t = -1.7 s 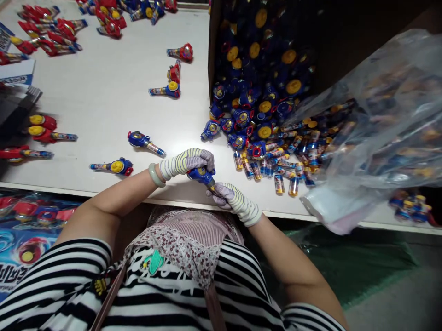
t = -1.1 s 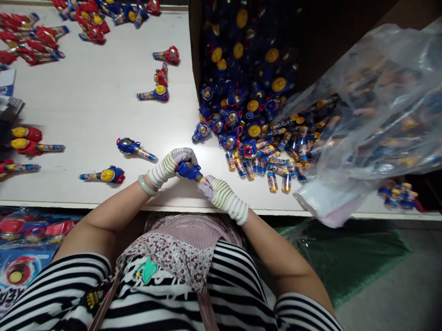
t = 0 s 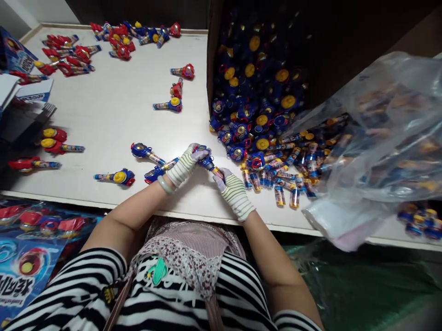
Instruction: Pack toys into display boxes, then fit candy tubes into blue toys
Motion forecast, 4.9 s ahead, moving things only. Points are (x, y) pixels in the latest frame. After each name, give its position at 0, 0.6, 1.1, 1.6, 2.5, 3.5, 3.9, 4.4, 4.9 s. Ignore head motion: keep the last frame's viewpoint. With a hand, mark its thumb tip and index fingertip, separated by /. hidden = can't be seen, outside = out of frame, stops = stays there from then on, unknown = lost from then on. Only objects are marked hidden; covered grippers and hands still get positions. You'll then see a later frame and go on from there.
blue toy: (204, 160) (202, 170) (201, 171) (201, 168) (199, 165) (162, 132) (151, 122) stops
candy tube: (218, 174) (212, 189) (213, 188) (214, 185) (214, 180) (179, 143) (166, 128) stops
blue toy: hidden hidden hidden hidden hidden hidden (258, 166) (238, 171) (209, 185)
candy tube: hidden hidden hidden hidden hidden hidden (257, 182) (267, 184) (225, 193)
left hand: (207, 149)/(204, 146) (207, 164)/(208, 156) (205, 162)/(207, 156) (206, 159)/(205, 154) (199, 154)/(201, 152) unknown
right hand: (216, 176)/(216, 171) (209, 184)/(204, 193) (206, 189)/(208, 189) (208, 187)/(212, 184) (207, 181)/(209, 178) (223, 188)/(227, 173) (254, 183)/(253, 176) (258, 182)/(258, 175) (222, 193)/(219, 195)

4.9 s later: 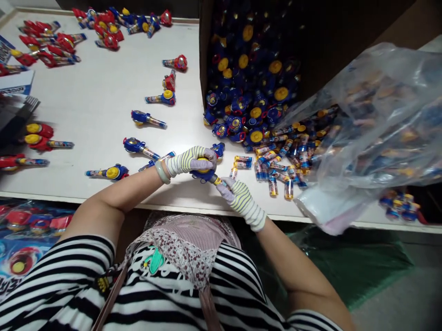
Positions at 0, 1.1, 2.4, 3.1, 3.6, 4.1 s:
blue toy: (204, 171) (144, 121) stops
candy tube: (220, 184) (162, 123) stops
blue toy: (218, 150) (219, 148) (213, 166) (167, 129) (152, 131) (152, 131)
candy tube: hidden (240, 165) (221, 181) (181, 140) (169, 136) (169, 136)
blue toy: hidden hidden hidden hidden (223, 129) (208, 155)
candy tube: hidden hidden (244, 163) (244, 164) (236, 168) (220, 171)
left hand: (216, 167)/(214, 170) (220, 164)/(224, 146) (218, 161)/(215, 159) (172, 125)/(168, 123) (229, 142)/(227, 125) (210, 149)/(212, 143)
right hand: (218, 184)/(215, 186) (235, 173)/(244, 163) (211, 180)/(215, 179) (235, 172)/(236, 163) (236, 171)/(236, 165) (218, 174)/(218, 167)

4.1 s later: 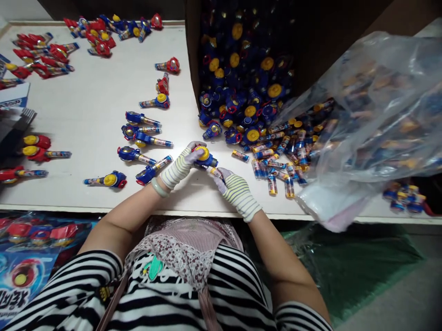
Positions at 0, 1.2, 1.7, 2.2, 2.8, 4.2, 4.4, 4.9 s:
blue toy: (204, 157) (200, 163) (149, 129) (162, 122) stops
candy tube: (216, 173) (214, 181) (194, 162) (177, 146) (177, 146) (177, 146) (177, 146) hidden
blue toy: (213, 131) (213, 131) (213, 131) (208, 142) (200, 159) (204, 171) (196, 167) (142, 118)
candy tube: (240, 155) (240, 155) (241, 156) (230, 167) (218, 170) (214, 187) (209, 190) (144, 137)
left hand: (205, 152)/(207, 146) (208, 163)/(206, 154) (165, 130)/(158, 120) unknown
right hand: (215, 176)/(215, 169) (208, 177)/(206, 180) (228, 162)/(232, 151) (227, 168)/(228, 163) (214, 173)/(216, 167) (211, 178)/(209, 190) (211, 175)/(206, 183) (240, 158)/(239, 150)

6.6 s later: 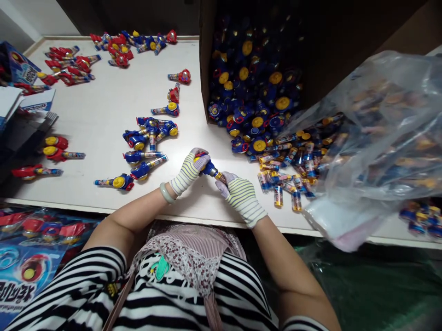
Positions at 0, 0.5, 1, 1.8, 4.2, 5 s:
blue toy: (206, 165) (209, 166) (159, 129) hidden hidden hidden
candy tube: (220, 177) (216, 182) (197, 167) (164, 140) stops
blue toy: hidden hidden hidden (216, 161) (140, 128) (140, 128)
candy tube: hidden hidden (267, 160) (230, 176) (144, 143) (144, 143)
blue toy: hidden hidden hidden hidden (229, 158) (207, 155)
left hand: (210, 155)/(208, 154) (213, 160)/(212, 154) (178, 127)/(169, 117) (218, 157)/(220, 151) (234, 167)/(236, 157) (214, 151)/(207, 149)
right hand: (216, 181)/(219, 177) (209, 182)/(211, 185) (267, 161)/(263, 155) (228, 178)/(227, 172) (251, 164)/(259, 158) (262, 160)/(271, 157)

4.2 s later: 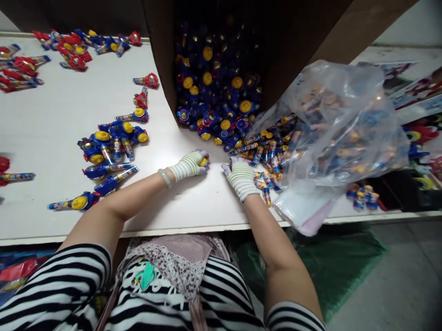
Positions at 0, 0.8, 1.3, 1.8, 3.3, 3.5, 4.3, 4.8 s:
blue toy: (202, 161) (177, 161) (183, 167) (181, 172) hidden hidden hidden hidden
candy tube: hidden (236, 161) (202, 178) (196, 187) hidden hidden hidden hidden
candy tube: hidden (229, 184) (229, 184) (229, 184) (220, 137) (220, 146) (201, 180) (202, 190)
blue toy: hidden hidden hidden hidden hidden hidden (180, 176) (185, 185)
left hand: (207, 169)/(209, 158) (182, 157)/(177, 154) (189, 163)/(184, 161) (185, 173)/(182, 166) (199, 100)/(195, 87) (203, 119)/(201, 109) (184, 181)/(188, 172) (184, 189)/(190, 181)
right hand: (224, 165)/(231, 157) (233, 159)/(241, 155) (198, 182)/(201, 175) (188, 189)/(193, 188) (218, 133)/(219, 131) (218, 146)/(220, 142) (198, 185)/(199, 177) (191, 194)/(196, 192)

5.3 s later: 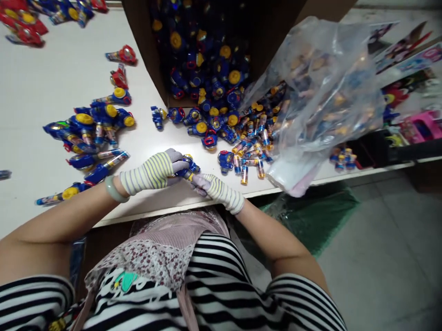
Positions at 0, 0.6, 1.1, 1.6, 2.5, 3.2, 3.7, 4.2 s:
blue toy: (180, 168) (101, 142) hidden hidden hidden hidden hidden hidden
blue toy: (191, 164) (191, 164) (187, 167) (183, 170) (115, 134) (118, 155) stops
candy tube: (244, 174) (225, 173) (209, 173) (204, 183) hidden (137, 143) stops
blue toy: (226, 161) (226, 161) (226, 161) (226, 161) (226, 161) (196, 153) (184, 155) (112, 127)
candy tube: hidden hidden hidden hidden (243, 165) (213, 167) (201, 171) (137, 139)
candy tube: hidden hidden hidden hidden hidden (249, 160) (249, 160) (234, 155)
left hand: (183, 175)/(189, 169) (156, 150)/(154, 134) (192, 172)/(193, 161) (188, 177)/(193, 167) (147, 138)/(140, 127) (202, 148)/(200, 146) (194, 154)/(189, 147) (124, 119)/(115, 110)

